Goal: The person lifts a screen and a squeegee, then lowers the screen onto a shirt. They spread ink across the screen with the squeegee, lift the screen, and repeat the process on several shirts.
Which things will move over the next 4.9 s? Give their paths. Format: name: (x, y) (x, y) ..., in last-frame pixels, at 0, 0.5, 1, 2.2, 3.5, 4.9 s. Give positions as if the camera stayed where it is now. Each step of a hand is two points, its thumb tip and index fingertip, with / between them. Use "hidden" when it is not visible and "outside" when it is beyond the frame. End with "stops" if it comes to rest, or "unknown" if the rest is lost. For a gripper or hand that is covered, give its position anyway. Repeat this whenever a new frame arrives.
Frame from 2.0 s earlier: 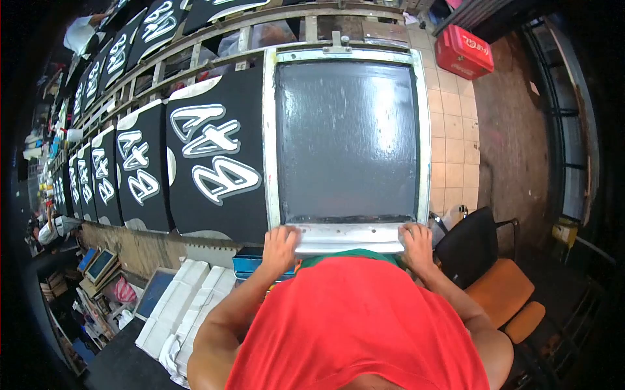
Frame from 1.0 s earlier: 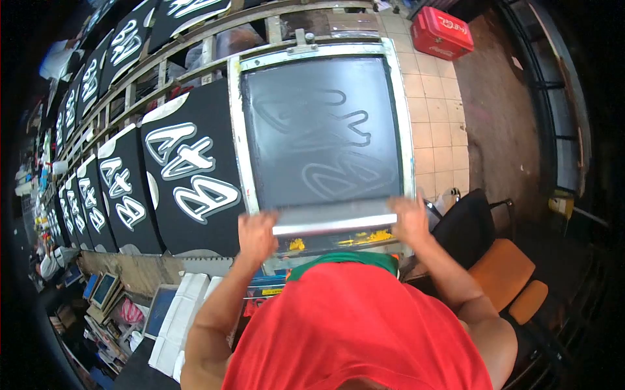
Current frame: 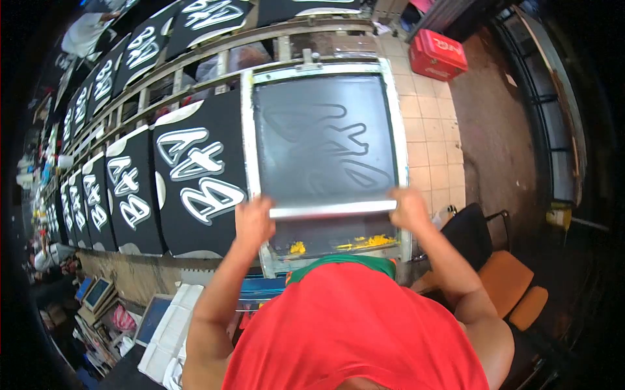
metal-framed printing screen: (325, 158) (325, 158) (325, 158) (325, 158) (506, 182) outside
aluminum squeegee: (332, 209) (320, 69) (314, 72) (337, 271) (525, 196) outside
left hand: (266, 217)/(271, 203) (264, 81)/(264, 68) (257, 79)/(260, 61) (282, 280)/(287, 269) (504, 218)/(491, 212) outside
right hand: (398, 206)/(389, 195) (377, 72)/(375, 66) (373, 76)/(370, 59) (396, 265)/(393, 254) (541, 253)/(527, 255) outside

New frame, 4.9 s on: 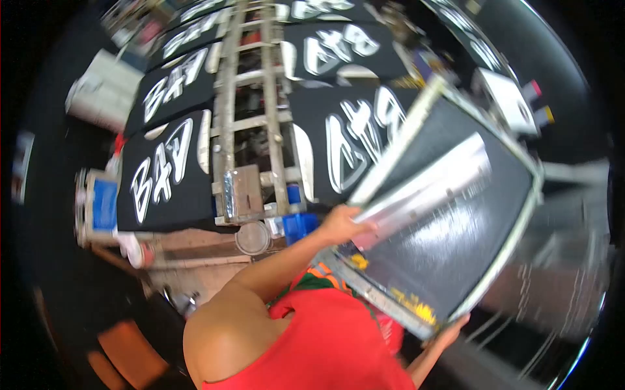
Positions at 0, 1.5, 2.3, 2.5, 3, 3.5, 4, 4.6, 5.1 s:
metal-framed printing screen: (441, 210) (407, 131) (418, 126) (420, 118) (414, 111) (407, 107) (420, 127) stops
aluminum squeegee: (420, 192) (452, 141) (452, 144) (454, 134) (441, 129) (435, 131) (406, 117) (427, 122) (410, 119)
left hand: (374, 225)/(368, 217) (484, 165)/(475, 175) (481, 158)/(475, 167) (483, 148)/(475, 156) (470, 146)/(463, 150) (469, 150)/(462, 158) (423, 165)/(414, 157) (449, 166)/(442, 166) (429, 171)/(418, 169)
right hand: (467, 311)/(453, 316) (458, 71)/(456, 83) (446, 66)/(444, 75) (439, 61)/(437, 70) (439, 61)/(435, 64) (429, 59)/(421, 54) (389, 79)/(379, 82) (411, 82)/(402, 88) (394, 75)/(387, 77)

